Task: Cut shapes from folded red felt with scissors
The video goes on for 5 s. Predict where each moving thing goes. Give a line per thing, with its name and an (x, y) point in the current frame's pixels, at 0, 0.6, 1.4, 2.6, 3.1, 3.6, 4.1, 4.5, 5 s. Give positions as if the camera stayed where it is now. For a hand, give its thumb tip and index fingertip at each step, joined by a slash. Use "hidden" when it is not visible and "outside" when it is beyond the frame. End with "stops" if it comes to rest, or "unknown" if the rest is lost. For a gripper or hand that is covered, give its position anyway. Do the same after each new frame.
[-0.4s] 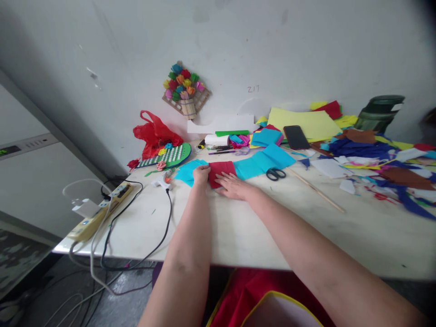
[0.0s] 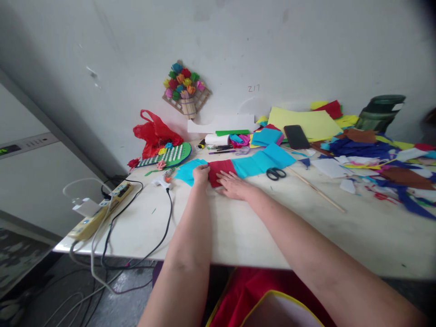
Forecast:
left hand: (213, 165)/(209, 166) (216, 164)/(213, 169) (212, 165)/(211, 168) (214, 168)/(212, 170) (213, 168)/(211, 172) (217, 174)/(212, 176) (215, 175)/(213, 173) (219, 173)/(215, 173) (221, 170)/(216, 173)
right hand: (216, 190)/(216, 181) (215, 190)/(215, 180) (218, 187)/(218, 174) (218, 184)/(216, 173) (224, 182)/(224, 174) (220, 186)/(221, 176) unknown

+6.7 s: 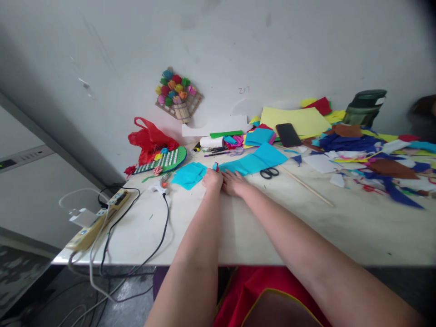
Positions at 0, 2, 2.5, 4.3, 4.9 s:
long turquoise felt strip: (251, 163) (251, 162) (251, 163) (242, 164) (240, 165)
black-handled scissors: (268, 173) (268, 173) (268, 173) (251, 176) (256, 177)
right hand: (221, 182)/(218, 173) (222, 182)/(219, 173) (222, 182)/(222, 173) (248, 174)/(250, 169) (249, 181)/(256, 180)

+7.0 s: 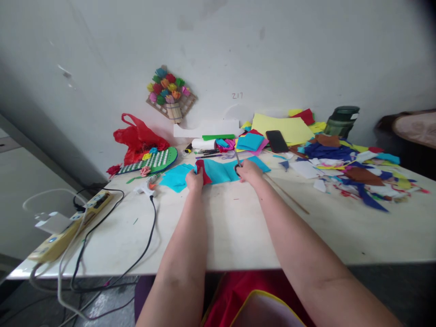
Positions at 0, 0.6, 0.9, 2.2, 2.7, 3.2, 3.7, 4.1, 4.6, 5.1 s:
black-handled scissors: (238, 165) (240, 165) (241, 161) (230, 176) (230, 174) (230, 182) (223, 178) stops
right hand: (237, 166)/(240, 167) (242, 168)/(244, 163) (241, 165)/(245, 161) (220, 171)/(226, 174) (225, 171)/(228, 178) (226, 178)/(228, 188) (220, 173)/(221, 184) stops

